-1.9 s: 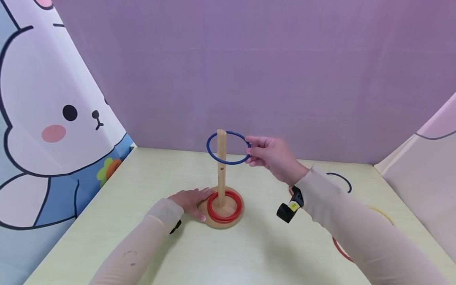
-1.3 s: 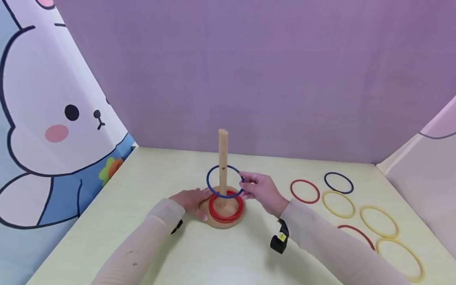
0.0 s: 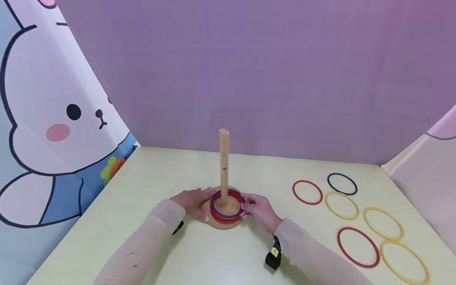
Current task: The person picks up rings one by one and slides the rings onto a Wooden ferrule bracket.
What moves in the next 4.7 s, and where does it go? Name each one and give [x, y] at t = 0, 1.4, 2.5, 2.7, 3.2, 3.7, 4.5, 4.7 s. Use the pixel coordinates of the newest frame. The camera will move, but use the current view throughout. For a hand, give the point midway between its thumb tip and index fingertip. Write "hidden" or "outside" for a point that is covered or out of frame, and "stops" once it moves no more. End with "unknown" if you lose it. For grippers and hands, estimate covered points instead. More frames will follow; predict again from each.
red plastic ring: [308, 192] [308, 192] [307, 192] [305, 192] [295, 208] [289, 213] [286, 200] [288, 195]
right hand: [239, 201] [258, 191] [318, 197] [315, 200] [304, 204] [297, 209] [295, 195] [297, 189]

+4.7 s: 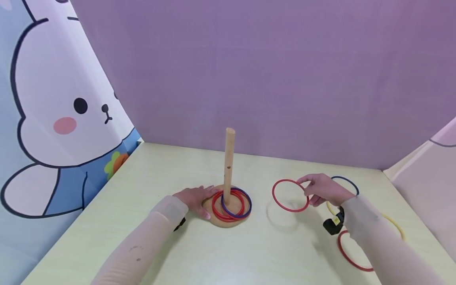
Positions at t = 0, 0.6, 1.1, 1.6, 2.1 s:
red plastic ring: [291, 196] [285, 176] [282, 163] [277, 145] [267, 127]
right hand: [299, 190] [297, 171] [294, 159] [290, 144] [279, 129]

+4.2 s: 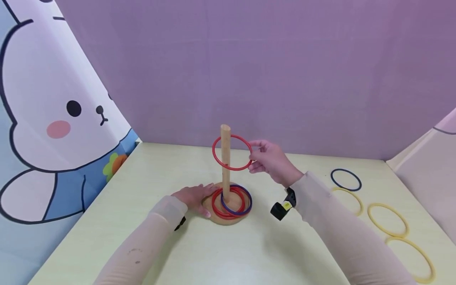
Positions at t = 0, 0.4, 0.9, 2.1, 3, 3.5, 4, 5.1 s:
red plastic ring: [232, 153] [231, 162] [232, 178] [232, 199] stops
red plastic ring: hidden [362, 244] [362, 244] [362, 244] [362, 244] [362, 244] [362, 243] [337, 240]
right hand: [246, 151] [244, 160] [245, 175] [244, 194] [321, 197] [355, 225] [354, 227] [342, 232]

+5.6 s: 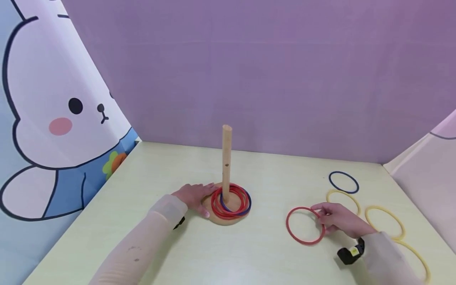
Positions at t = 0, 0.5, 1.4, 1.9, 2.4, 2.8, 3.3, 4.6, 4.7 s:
red plastic ring: [306, 226] [284, 197] [272, 149] [264, 124] [236, 125] [232, 139] [227, 158] [230, 192] [230, 195]
right hand: [313, 217] [296, 191] [287, 146] [282, 123] [257, 123] [250, 138] [245, 155] [242, 189] [243, 191]

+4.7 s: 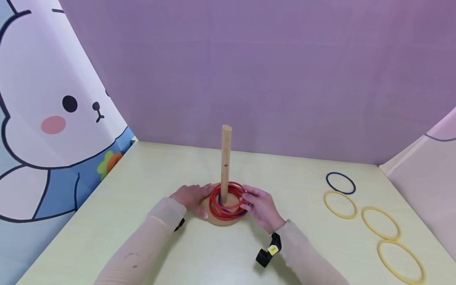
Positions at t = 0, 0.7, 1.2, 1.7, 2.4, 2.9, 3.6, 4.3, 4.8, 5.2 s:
red plastic ring: [228, 196] [230, 202] [226, 206] stops
yellow plastic ring: [341, 204] [341, 204] [341, 204] [341, 204] [341, 204] [343, 206] [334, 205] [306, 199] [288, 184] [284, 171]
right hand: [241, 192] [245, 197] [259, 197] [318, 197] [354, 206] [356, 211] [347, 209] [318, 199] [298, 181] [295, 165]

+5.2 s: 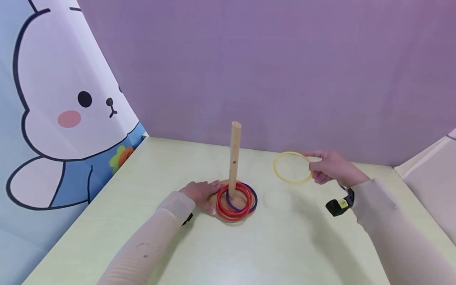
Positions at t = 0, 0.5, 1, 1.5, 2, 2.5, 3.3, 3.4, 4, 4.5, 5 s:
yellow plastic ring: [294, 168] [284, 181] [281, 181] [284, 143] [277, 121] [259, 118] [243, 135] [242, 138] [241, 163] [240, 182] [240, 191]
right hand: [305, 163] [293, 172] [289, 172] [298, 137] [295, 119] [280, 119] [262, 134] [261, 136] [255, 156] [249, 173] [250, 182]

